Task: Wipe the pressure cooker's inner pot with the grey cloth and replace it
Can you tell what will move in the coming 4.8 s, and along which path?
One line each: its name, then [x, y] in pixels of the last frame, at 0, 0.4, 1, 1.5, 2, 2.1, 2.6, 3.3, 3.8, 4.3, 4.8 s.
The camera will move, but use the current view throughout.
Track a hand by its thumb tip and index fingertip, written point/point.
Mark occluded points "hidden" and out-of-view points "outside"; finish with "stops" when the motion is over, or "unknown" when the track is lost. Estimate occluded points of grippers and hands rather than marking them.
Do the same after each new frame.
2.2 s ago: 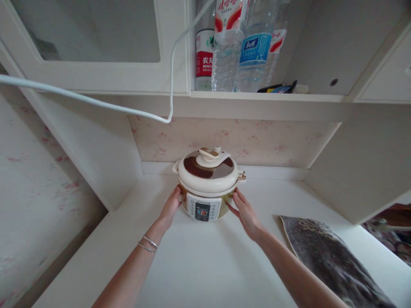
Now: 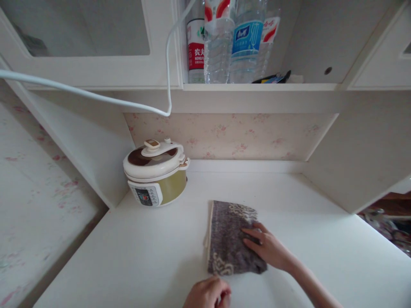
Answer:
grey patterned cloth: [234, 238] [130, 266] [122, 254] stops
right hand: [246, 239]/[242, 231] [147, 259]/[148, 253] [208, 227]/[204, 231] [218, 237]/[212, 241] stops

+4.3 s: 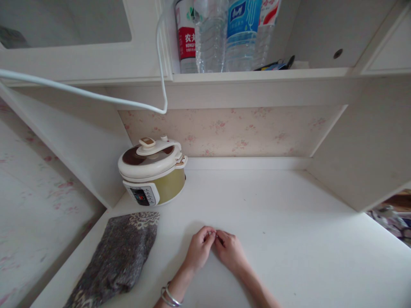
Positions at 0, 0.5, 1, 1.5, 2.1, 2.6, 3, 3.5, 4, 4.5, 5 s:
right hand: [216, 237]/[212, 242] [216, 237]/[210, 241] [216, 238]/[211, 241] [216, 238]/[210, 240] [216, 238]/[210, 241] [217, 238]/[212, 242] [217, 238]/[211, 241] [216, 238]/[211, 240] [217, 238]/[211, 241] [217, 235]/[212, 238] [187, 179]/[192, 172]

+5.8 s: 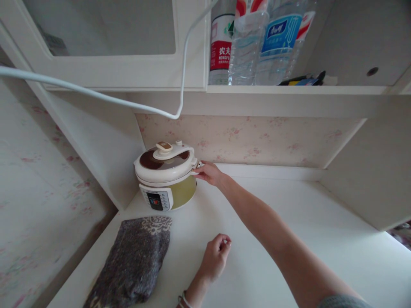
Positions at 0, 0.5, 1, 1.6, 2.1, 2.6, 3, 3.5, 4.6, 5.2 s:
olive and white pressure cooker: [168, 187] [187, 189] [222, 192] [229, 193] [229, 193] [229, 193] [229, 193] [225, 194] hidden [228, 193]
white and brown cooker lid: [164, 161] [185, 162] [223, 164] [229, 164] [229, 164] [229, 164] [229, 164] [227, 168] [230, 166] [231, 166]
grey patterned cloth: [133, 260] [133, 260] [133, 260] [133, 260] [134, 264] [194, 272] [230, 279] [231, 259] stops
left hand: [231, 243]/[232, 245] [229, 243]/[230, 245] [231, 246]/[232, 248] [165, 236]/[162, 229] [166, 250]/[166, 234] [225, 283]/[226, 258] [252, 256]/[250, 241] [201, 175]/[199, 171] unknown
right hand: [194, 172]/[195, 164] [216, 172]/[215, 161] [258, 177]/[258, 164] [279, 234]/[275, 229] [277, 243]/[272, 240] [275, 242]/[271, 239] [273, 188]/[267, 185] [221, 146]/[228, 145] [223, 150]/[226, 148] [223, 150]/[225, 148]

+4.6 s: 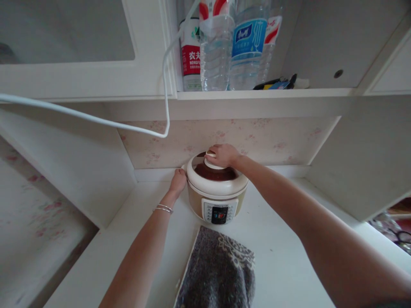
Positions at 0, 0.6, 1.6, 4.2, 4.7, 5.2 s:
white and brown cooker lid: [217, 171] [217, 171] [217, 171] hidden hidden [282, 202]

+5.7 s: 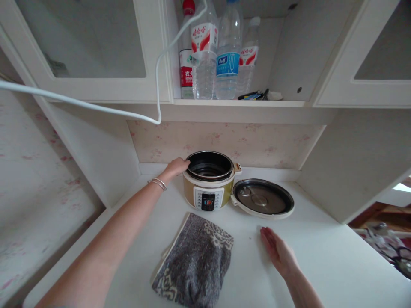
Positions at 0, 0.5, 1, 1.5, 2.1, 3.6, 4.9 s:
grey patterned cloth: [195, 260] [195, 260] [195, 260] [195, 260] [193, 258] [239, 223] [171, 227]
gold and black inner pot: [209, 166] [209, 166] [209, 165] [203, 147] [158, 171] [155, 227] [158, 237]
left hand: [189, 162]/[185, 168] [193, 166]/[192, 166] [192, 162]/[192, 162] [183, 146]/[184, 144] [127, 179]/[118, 180] [129, 244]/[122, 255] [125, 224]/[125, 231]
right hand: [268, 230]/[268, 229] [267, 247]/[263, 244] [268, 248]/[264, 245] [267, 245]/[263, 243] [175, 299]/[179, 255] [235, 217]/[240, 208] [166, 232]/[167, 236]

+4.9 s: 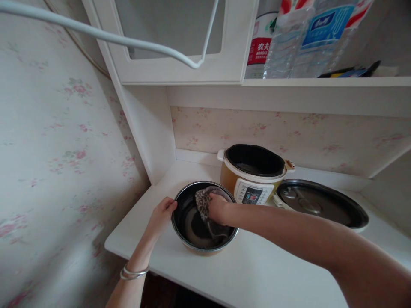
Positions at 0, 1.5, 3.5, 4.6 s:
grey patterned cloth: [211, 212] [192, 210] [202, 224] hidden
left hand: [179, 202]/[177, 207] [176, 201]/[178, 204] [181, 197]/[182, 197] [184, 196]/[185, 196]
right hand: [209, 217]/[212, 220] [193, 189]/[195, 188] [192, 229]/[185, 221] unknown

